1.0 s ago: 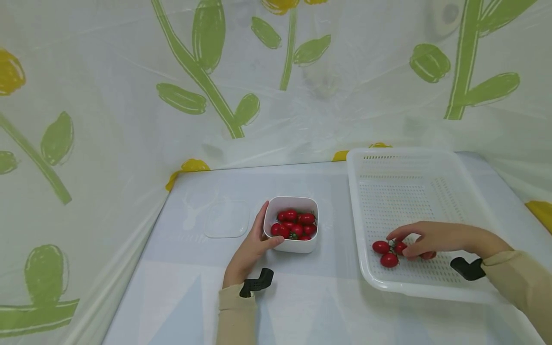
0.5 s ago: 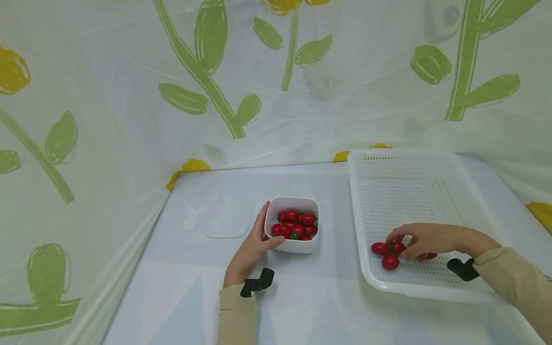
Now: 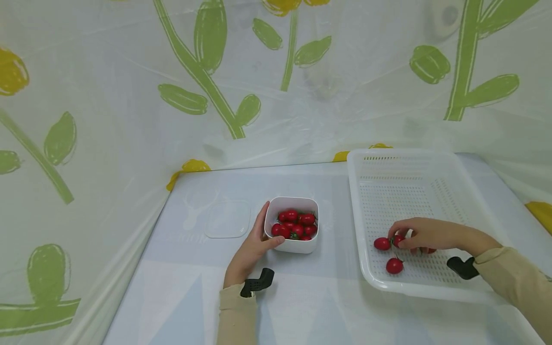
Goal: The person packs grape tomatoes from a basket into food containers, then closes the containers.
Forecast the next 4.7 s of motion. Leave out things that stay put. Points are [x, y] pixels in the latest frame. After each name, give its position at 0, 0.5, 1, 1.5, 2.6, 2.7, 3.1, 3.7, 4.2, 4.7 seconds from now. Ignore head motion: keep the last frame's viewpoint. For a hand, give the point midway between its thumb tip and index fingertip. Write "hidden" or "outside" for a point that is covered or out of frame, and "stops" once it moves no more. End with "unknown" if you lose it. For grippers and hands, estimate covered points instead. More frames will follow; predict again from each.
red grape tomato: [398, 241] [397, 218] [377, 207] [342, 213] [307, 208] [303, 211] [299, 216] [301, 222] [299, 225] [296, 228]
right hand: [393, 245] [392, 221] [371, 209] [339, 213] [301, 209] [298, 212] [294, 217] [295, 223] [295, 229] [291, 224]

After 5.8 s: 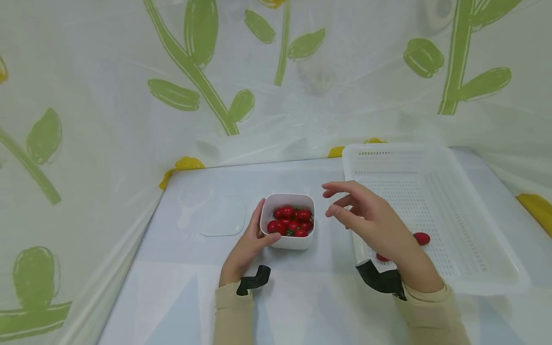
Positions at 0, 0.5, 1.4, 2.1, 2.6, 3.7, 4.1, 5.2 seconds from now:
red grape tomato: [421, 239] [421, 239] [421, 239] [413, 233] [413, 231] [407, 222] [400, 206] [326, 210]
right hand: [327, 199] [357, 200] [401, 223] [409, 233] [407, 239] [399, 224] [392, 208] [321, 211]

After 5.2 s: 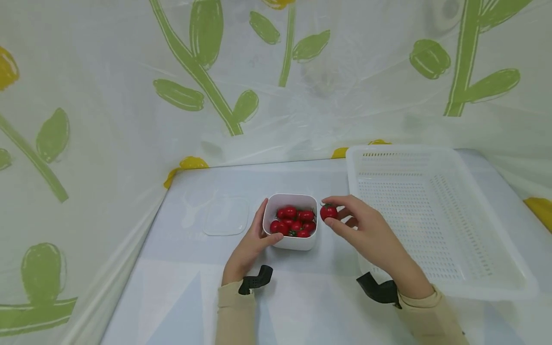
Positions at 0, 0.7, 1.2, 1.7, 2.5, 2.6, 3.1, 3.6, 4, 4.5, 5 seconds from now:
red grape tomato: [329, 213] [312, 205] [304, 213] stops
right hand: [324, 213] [307, 203] [297, 212] [296, 217] [303, 217] [304, 217] [302, 216] [298, 219] [317, 211] [336, 206] [365, 209]

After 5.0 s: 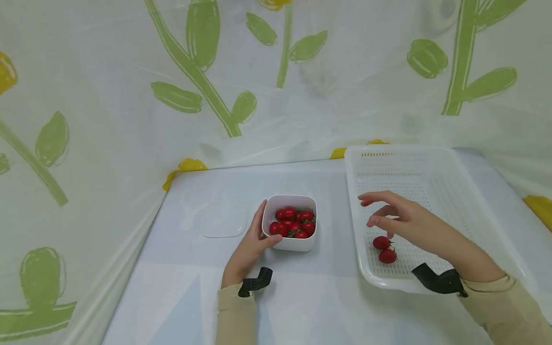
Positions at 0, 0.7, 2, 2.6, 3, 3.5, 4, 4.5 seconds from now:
red grape tomato: [387, 256] [387, 256] [377, 246] [378, 226] [377, 214] [353, 194] [320, 188] [305, 192]
red grape tomato: [381, 242] [381, 242] [379, 235] [371, 229] [394, 237] stops
right hand: [365, 209] [377, 234] [374, 251] [376, 231] [374, 219] [348, 197] [316, 188] [301, 190]

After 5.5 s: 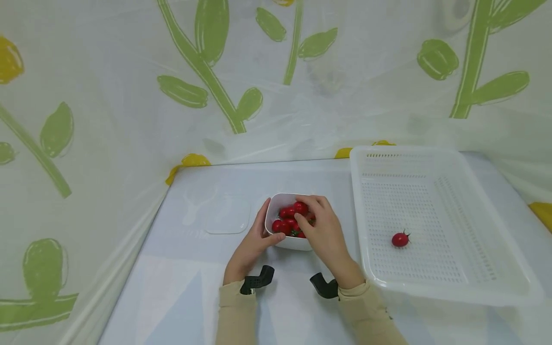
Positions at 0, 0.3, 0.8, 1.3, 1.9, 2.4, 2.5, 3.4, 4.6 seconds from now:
right hand: [294, 208] [294, 209] [295, 210] [295, 206] [307, 202] [327, 201] [333, 200] [383, 212] [389, 243]

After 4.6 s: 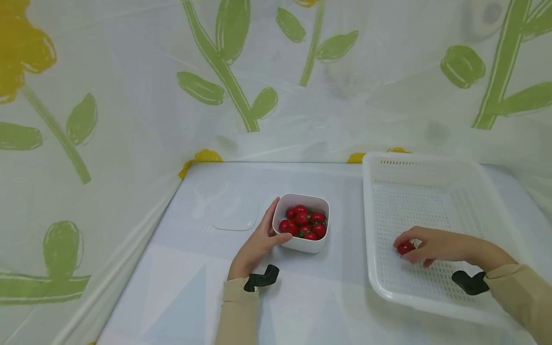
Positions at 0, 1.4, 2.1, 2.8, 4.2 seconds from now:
red grape tomato: [405, 248] [404, 230] [399, 208] [372, 205] [303, 208]
right hand: [400, 253] [396, 233] [393, 212] [365, 209] [298, 208]

